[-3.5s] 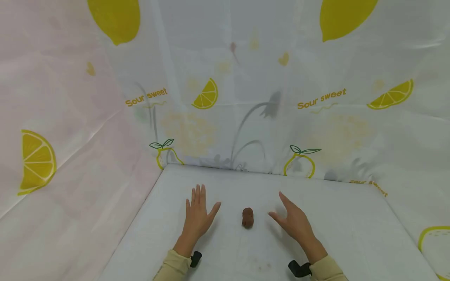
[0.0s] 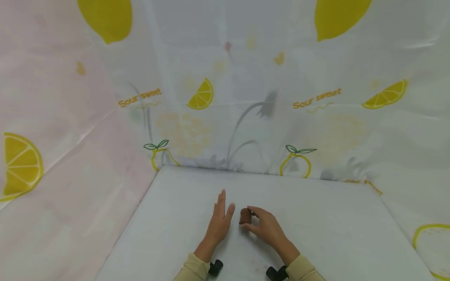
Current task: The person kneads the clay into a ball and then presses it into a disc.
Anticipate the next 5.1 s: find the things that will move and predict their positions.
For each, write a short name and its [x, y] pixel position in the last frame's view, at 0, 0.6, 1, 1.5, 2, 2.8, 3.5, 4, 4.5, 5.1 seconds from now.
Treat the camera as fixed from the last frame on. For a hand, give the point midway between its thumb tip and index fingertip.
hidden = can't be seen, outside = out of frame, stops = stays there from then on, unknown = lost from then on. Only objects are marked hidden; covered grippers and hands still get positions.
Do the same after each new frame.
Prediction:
left hand: [225, 198] [226, 196] [227, 195] [230, 195] [229, 192] [223, 188] [244, 195] [235, 189] [231, 186] [241, 197]
right hand: [241, 217] [240, 213] [237, 214] [235, 214] [240, 206] [239, 206] [257, 189] [254, 194] [248, 199] [256, 185]

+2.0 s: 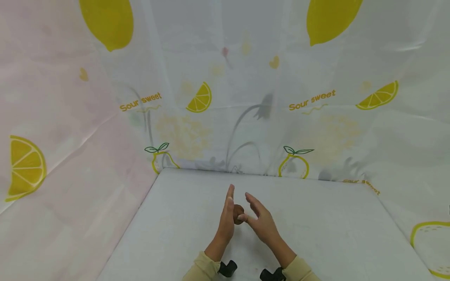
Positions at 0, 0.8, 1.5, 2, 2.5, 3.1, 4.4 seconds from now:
brown clay lump: [238, 214] [239, 219] [252, 218] [248, 218] [244, 220] [250, 219] [246, 217]
left hand: [228, 192] [222, 188] [242, 195] [233, 188] [229, 186] [239, 196] [234, 188]
right hand: [239, 205] [237, 206] [255, 189] [252, 193] [245, 198] [253, 185] [250, 196]

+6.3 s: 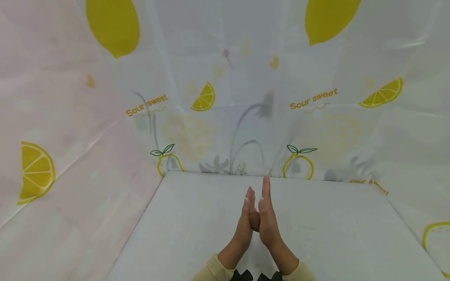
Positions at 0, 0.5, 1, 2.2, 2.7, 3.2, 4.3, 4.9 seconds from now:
brown clay lump: [255, 222] [257, 219] [251, 222] [256, 216] [248, 219] [246, 218] [251, 220] [248, 222]
left hand: [245, 193] [244, 193] [239, 188] [242, 190] [235, 183] [231, 184] [237, 188] [236, 188]
right hand: [261, 189] [263, 185] [254, 199] [263, 183] [252, 197] [251, 196] [256, 193] [255, 196]

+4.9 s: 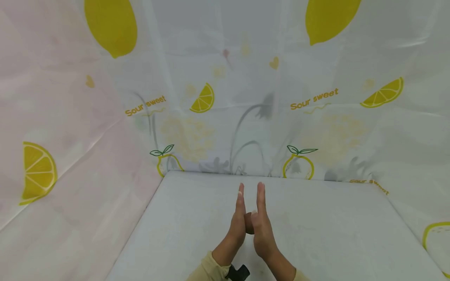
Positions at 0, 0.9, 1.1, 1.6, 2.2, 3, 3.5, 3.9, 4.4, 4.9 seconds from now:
brown clay lump: [249, 223] [254, 219] [251, 219] [247, 223] [258, 218] [248, 221] [251, 220] [257, 219] [249, 220] [249, 218]
right hand: [255, 197] [259, 187] [254, 191] [251, 196] [265, 180] [252, 197] [258, 189] [266, 182] [257, 193] [257, 194]

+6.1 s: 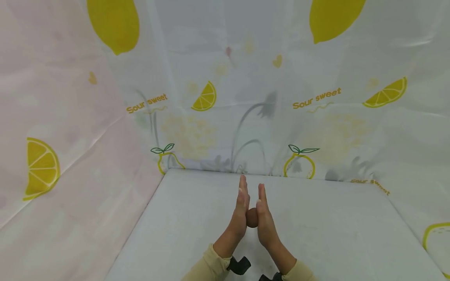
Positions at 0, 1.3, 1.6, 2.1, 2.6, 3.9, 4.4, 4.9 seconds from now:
left hand: [237, 183] [244, 187] [236, 181] [239, 179] [243, 186] [240, 182] [246, 188] [240, 182]
right hand: [258, 192] [268, 181] [261, 190] [255, 196] [259, 183] [254, 194] [265, 179] [257, 194]

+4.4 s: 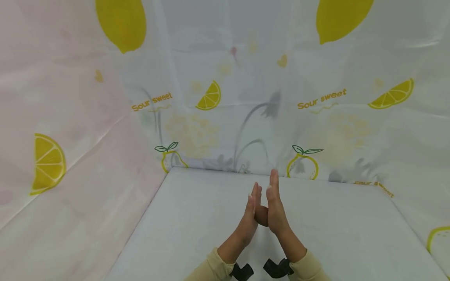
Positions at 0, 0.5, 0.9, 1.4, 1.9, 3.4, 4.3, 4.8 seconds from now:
brown clay lump: [262, 215] [255, 218] [252, 220] [262, 219] [258, 219] [254, 219] [264, 216] [256, 217]
left hand: [250, 188] [244, 181] [242, 183] [252, 191] [245, 182] [243, 179] [251, 187] [244, 179]
right hand: [269, 179] [261, 193] [255, 197] [269, 181] [262, 190] [261, 195] [273, 180] [263, 192]

